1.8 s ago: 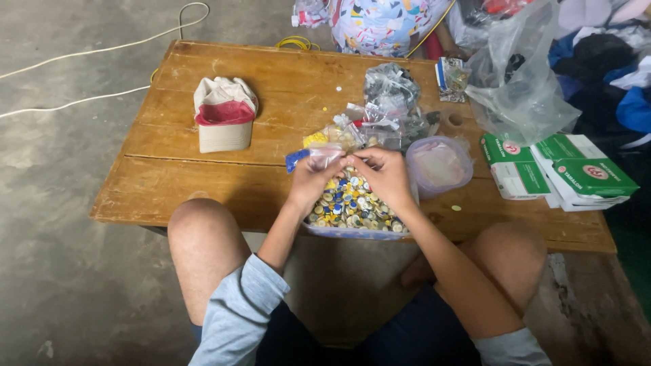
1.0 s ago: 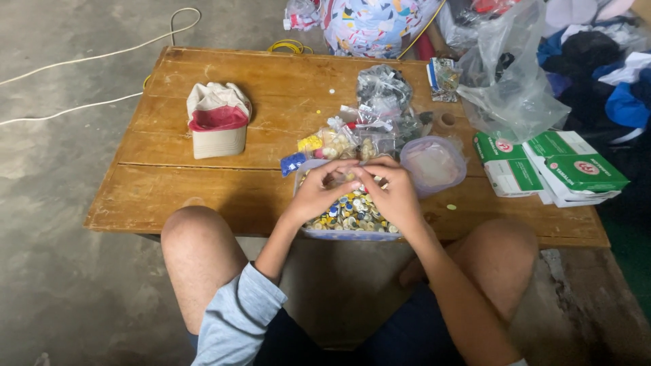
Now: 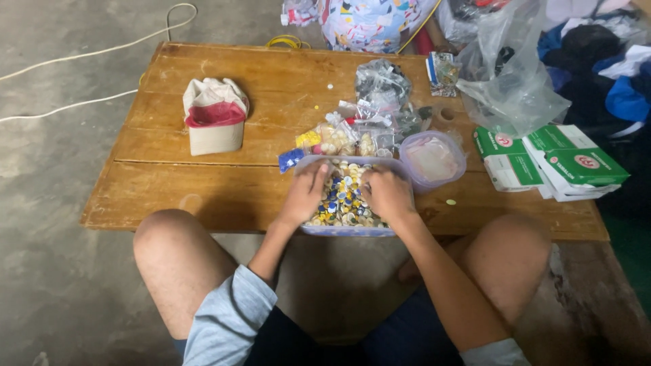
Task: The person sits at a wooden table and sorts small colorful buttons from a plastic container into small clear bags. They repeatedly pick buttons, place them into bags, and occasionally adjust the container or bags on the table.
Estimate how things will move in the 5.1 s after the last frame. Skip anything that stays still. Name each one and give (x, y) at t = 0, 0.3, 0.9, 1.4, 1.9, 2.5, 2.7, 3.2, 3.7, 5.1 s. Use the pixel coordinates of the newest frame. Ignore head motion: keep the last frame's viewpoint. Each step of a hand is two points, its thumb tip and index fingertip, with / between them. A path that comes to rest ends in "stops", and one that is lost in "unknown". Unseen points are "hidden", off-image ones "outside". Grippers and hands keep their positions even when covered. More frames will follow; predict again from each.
left hand: (326, 165)/(333, 166) (316, 160)/(326, 167) (315, 160)/(323, 159) (314, 162)/(326, 183) (337, 182)/(332, 180) (336, 168)/(330, 172) (337, 164)/(332, 164) (335, 167)/(331, 166) (333, 158)/(335, 160) (334, 160)/(337, 158)
right hand: (362, 190)/(363, 186) (319, 210)/(314, 200) (360, 197)/(359, 197) (335, 203)/(327, 195) (336, 194)/(332, 190) (343, 171)/(340, 159) (342, 170)/(341, 159) (339, 175)/(340, 162) (349, 166)/(349, 155) (354, 155)/(348, 153)

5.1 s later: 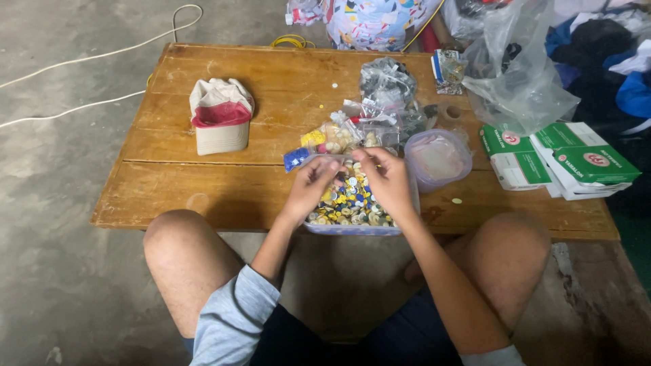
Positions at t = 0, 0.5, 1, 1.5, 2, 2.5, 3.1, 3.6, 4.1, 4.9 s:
small clear zip bag with yellow buttons: (328, 169) (317, 165) (325, 149) (334, 148) (339, 143) (342, 163) (366, 146) (388, 104) (384, 95) (354, 163)
left hand: (339, 160)/(342, 158) (301, 147)/(329, 149) (344, 160)/(339, 155) (343, 165)/(337, 161) (349, 150)/(358, 141) (342, 159)/(344, 160) (362, 147)/(365, 146) (383, 106)/(379, 110) (386, 111)/(385, 99) (362, 180)/(357, 179)
right hand: (359, 155)/(353, 153) (328, 185)/(327, 186) (337, 170)/(336, 171) (344, 162)/(345, 158) (351, 148)/(349, 138) (350, 168)/(354, 165) (311, 291)/(269, 226) (286, 236)/(270, 221) (291, 226)/(281, 203) (364, 156)/(363, 144)

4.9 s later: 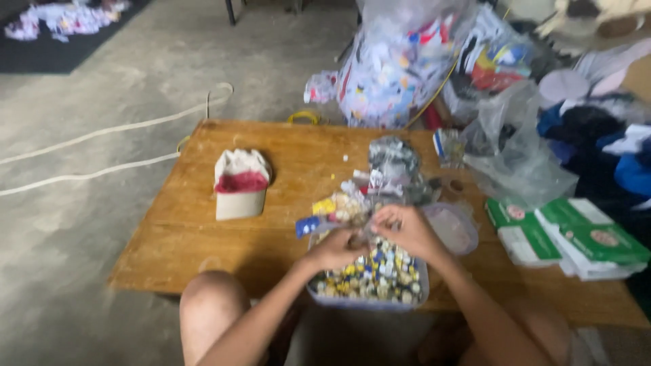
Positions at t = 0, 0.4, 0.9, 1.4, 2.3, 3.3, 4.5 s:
small clear zip bag with yellow buttons: (363, 237) (360, 247) (361, 252) (360, 246) (356, 243) (351, 245) (340, 237)
left hand: (371, 255)/(366, 253) (369, 232)/(378, 237) (369, 227)/(379, 243) (372, 232)/(380, 233) (369, 228)/(370, 232) (363, 243)/(354, 251) (351, 221)/(345, 223)
right hand: (373, 230)/(372, 219) (369, 241)/(373, 221) (377, 241)/(377, 234) (373, 241)/(369, 238) (383, 231)/(374, 228) (349, 265)/(361, 251) (360, 248)/(356, 234)

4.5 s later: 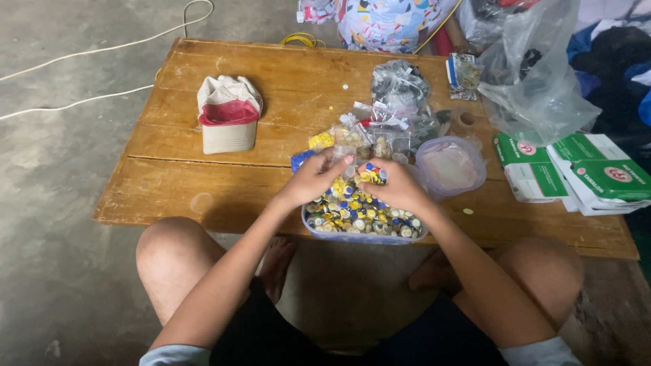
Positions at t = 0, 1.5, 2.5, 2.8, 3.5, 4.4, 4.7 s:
left hand: (353, 153)/(345, 155) (350, 187)/(340, 170) (344, 191)/(347, 179) (349, 192)/(351, 181) (342, 191)/(348, 182) (346, 191)/(347, 177) (355, 181)/(345, 172)
right hand: (362, 183)/(357, 168) (357, 188)/(353, 183) (361, 188)/(358, 186) (363, 186)/(356, 187) (361, 194)/(357, 192) stops

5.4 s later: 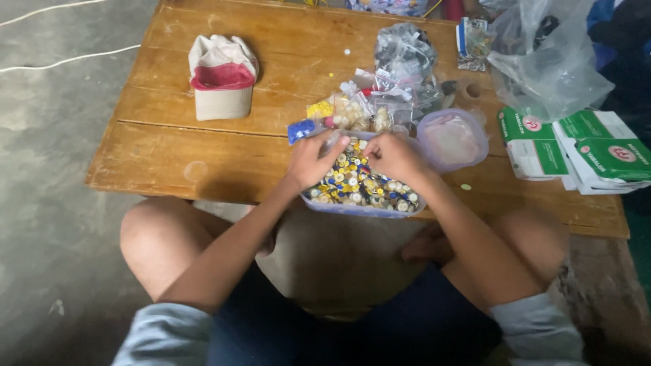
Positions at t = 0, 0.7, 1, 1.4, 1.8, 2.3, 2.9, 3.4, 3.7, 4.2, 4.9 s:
small clear zip bag with yellow buttons: (334, 145) (366, 114) (366, 124) (365, 135) (365, 138) (359, 134) (358, 131) (327, 114) (324, 112) (321, 119) (328, 112)
left hand: (349, 140)/(341, 145) (382, 117)/(380, 112) (379, 129)/(375, 121) (375, 145)/(373, 134) (377, 152)/(372, 137) (374, 141)/(375, 149) (375, 134)/(377, 131) (344, 111)/(350, 115) (342, 106)/(347, 113) (325, 93)/(343, 112) (335, 106)/(344, 109)
right hand: (366, 159)/(362, 156) (372, 163)/(371, 163) (376, 156)/(379, 158) (384, 150)/(381, 145) (381, 148)/(380, 142) (373, 130)/(372, 123) (375, 121)/(363, 105) (348, 158)/(346, 160) (347, 152)/(347, 158) (344, 159)/(346, 161) (348, 154)/(341, 152)

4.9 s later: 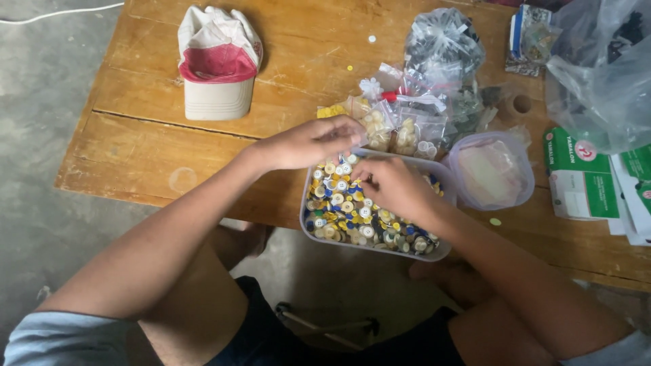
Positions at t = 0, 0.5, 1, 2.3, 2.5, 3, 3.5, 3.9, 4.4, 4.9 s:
small clear zip bag with yellow buttons: (345, 139) (346, 138) (344, 141) (367, 126) (350, 128) (369, 179) (368, 163) (370, 157) (370, 153) (372, 159)
handful of mixed colorful buttons: hidden hidden hidden hidden hidden hidden (386, 189) (386, 180) stops
left hand: (355, 137)/(364, 134) (361, 146)/(365, 134) (362, 149)/(365, 140) (380, 93)/(397, 106) (355, 94)/(370, 113) (371, 191)/(377, 182) (376, 177)/(377, 157) (374, 179)/(382, 157) (372, 171)/(382, 157) (380, 173)/(389, 156)
right hand: (363, 182)/(354, 179) (347, 191)/(351, 192) (367, 178)/(361, 171) (428, 164)/(420, 151) (405, 208)/(402, 191) (365, 222)/(383, 195) (371, 198)/(377, 187) (377, 198)/(375, 180) (382, 187)/(375, 174) (381, 186)/(373, 177)

